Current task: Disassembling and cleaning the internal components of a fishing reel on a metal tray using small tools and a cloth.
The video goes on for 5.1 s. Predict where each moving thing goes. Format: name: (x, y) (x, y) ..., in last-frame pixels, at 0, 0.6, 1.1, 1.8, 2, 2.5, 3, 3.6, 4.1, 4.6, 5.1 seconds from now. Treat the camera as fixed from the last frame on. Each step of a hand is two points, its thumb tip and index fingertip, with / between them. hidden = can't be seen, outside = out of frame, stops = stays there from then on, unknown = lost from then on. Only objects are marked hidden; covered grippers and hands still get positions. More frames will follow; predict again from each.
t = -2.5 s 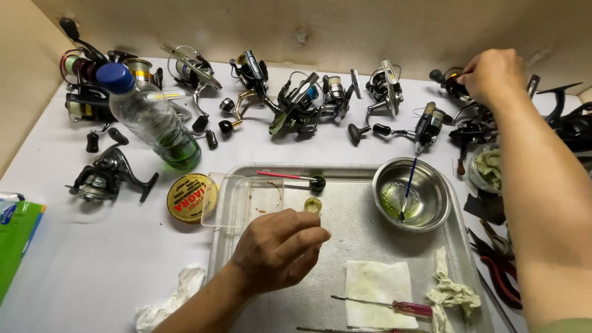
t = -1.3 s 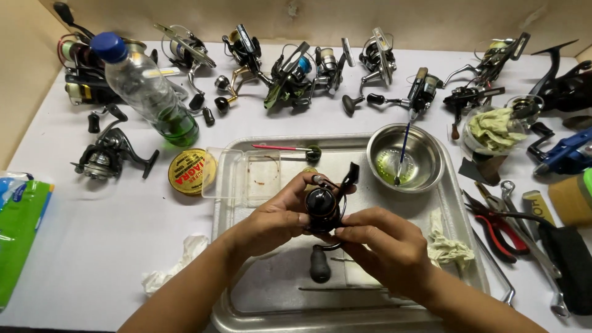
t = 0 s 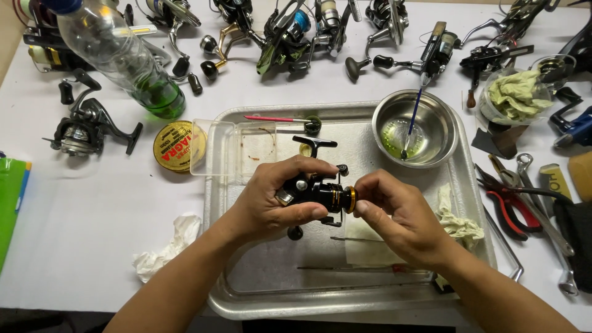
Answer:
right hand: (359, 201)/(349, 198) (359, 204)/(359, 200) (357, 205)/(361, 194) (355, 208)/(356, 196) (356, 202)/(356, 204) (358, 209)/(357, 198) (366, 195)/(360, 192) (367, 199)/(365, 198) (357, 208)/(360, 211) (356, 205)/(358, 193) (367, 193)/(361, 187)

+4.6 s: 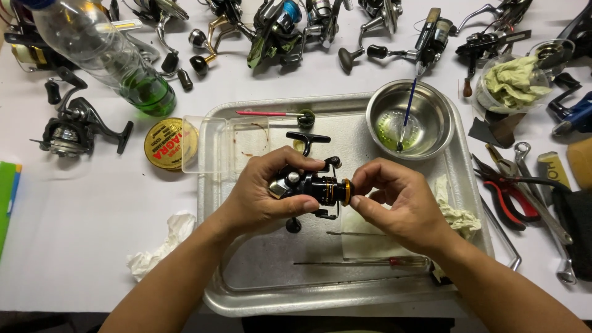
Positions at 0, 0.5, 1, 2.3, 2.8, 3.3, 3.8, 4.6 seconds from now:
black spinning fishing reel: (297, 184) (297, 183) (297, 185) (295, 182) (295, 181) (295, 179) (297, 181) (273, 166)
black and gold reel spool: (337, 191) (339, 190) (338, 193) (337, 190) (337, 188) (336, 186) (342, 189) (365, 156)
small black drag knob: (352, 191) (356, 192) (357, 194) (356, 192) (354, 189) (355, 187) (363, 192) (399, 223)
left hand: (319, 204)/(318, 165) (319, 203)/(317, 165) (319, 202)/(318, 164) (316, 199)/(315, 162) (316, 199)/(315, 163) (314, 193)/(313, 160) (317, 197)/(316, 162) (261, 161)/(278, 137)
right hand: (349, 199)/(351, 187) (360, 186)/(355, 180) (355, 195)/(360, 197) (354, 199)/(359, 194) (354, 199)/(352, 187) (358, 186)/(355, 165) (342, 207)/(344, 172) (367, 174)/(373, 143)

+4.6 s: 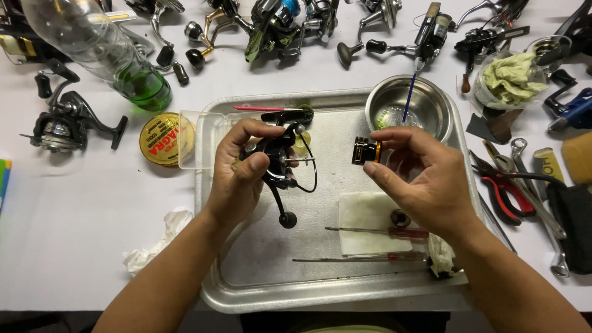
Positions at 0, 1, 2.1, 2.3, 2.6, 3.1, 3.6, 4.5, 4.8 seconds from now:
black spinning fishing reel: (275, 161) (275, 161) (277, 163) (276, 163) (277, 164) (275, 164) (276, 166) (259, 157) (270, 155)
black and gold reel spool: (366, 151) (335, 121) stops
small black drag knob: (400, 218) (400, 218) (403, 197) hidden hidden hidden hidden hidden (342, 147)
tiny metal washer: hidden hidden hidden hidden hidden hidden (320, 169) (307, 158) (307, 158)
left hand: (263, 156)/(279, 132) (264, 161)/(276, 136) (273, 161)/(283, 134) (271, 162)/(282, 135) (269, 161)/(280, 136) (280, 168)/(287, 144) (283, 171)/(289, 143) (237, 150)/(267, 124) (244, 152)/(272, 123)
right hand: (368, 170)/(375, 138) (372, 152)/(369, 141) (396, 208)/(391, 201) (366, 170)/(366, 170) (351, 152)/(347, 156) (335, 181)/(339, 159) (315, 175)/(320, 164) (330, 148)/(330, 140) (314, 183)/(301, 169)

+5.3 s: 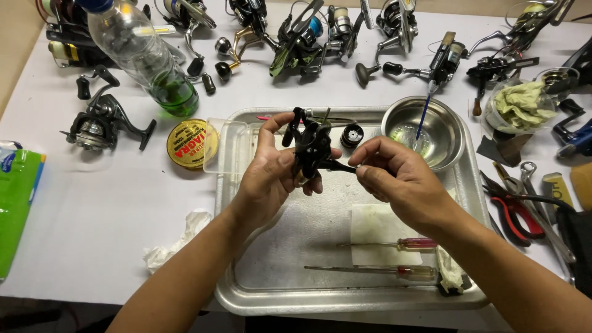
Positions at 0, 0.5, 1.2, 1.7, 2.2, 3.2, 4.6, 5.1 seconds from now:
black spinning fishing reel: (311, 151) (303, 152) (332, 168) (358, 167) (355, 182) (341, 170) (343, 170) (341, 165)
left hand: (294, 155)/(296, 125) (285, 151)/(276, 137) (309, 172)/(274, 168) (305, 171)/(276, 160) (340, 183)/(346, 183) (336, 188)/(320, 177) (334, 190)/(320, 175) (331, 187)/(318, 173)
right hand: (360, 170)/(352, 166) (361, 158)/(369, 135) (328, 195)/(331, 152) (370, 194)/(357, 173) (357, 205)/(348, 162) (354, 180)/(350, 170) (353, 185)/(362, 157) (354, 184)/(362, 152)

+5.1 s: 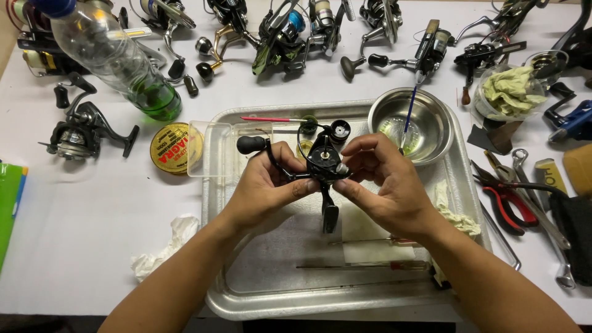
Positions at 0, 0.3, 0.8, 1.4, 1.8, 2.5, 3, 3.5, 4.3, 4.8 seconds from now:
left hand: (316, 186)/(302, 173) (315, 187)/(300, 173) (315, 185)/(301, 170) (314, 181)/(313, 150) (317, 182)/(316, 154) (317, 181)/(314, 154) (318, 187)/(313, 158) (317, 187)/(311, 156) (319, 187)/(312, 160) (320, 189)/(309, 168)
right hand: (337, 182)/(345, 149) (339, 183)/(348, 151) (341, 182)/(353, 149) (330, 179)/(331, 165) (328, 194)/(332, 167) (330, 191)/(335, 173) (335, 186)/(347, 152) (340, 184)/(349, 144) (339, 187)/(346, 144) (337, 188)/(342, 142)

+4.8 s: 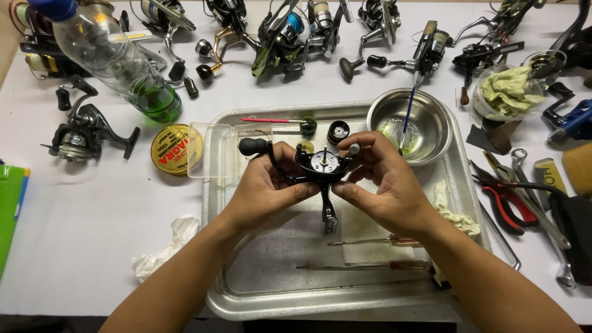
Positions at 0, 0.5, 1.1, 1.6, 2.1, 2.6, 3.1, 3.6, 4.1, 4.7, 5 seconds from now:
left hand: (319, 189)/(307, 168) (315, 187)/(306, 161) (316, 186)/(312, 151) stops
right hand: (336, 187)/(340, 142) (340, 181)/(342, 143) (337, 185)/(344, 140) (339, 183)/(349, 137) (338, 184)/(348, 137) (338, 180)/(350, 133) stops

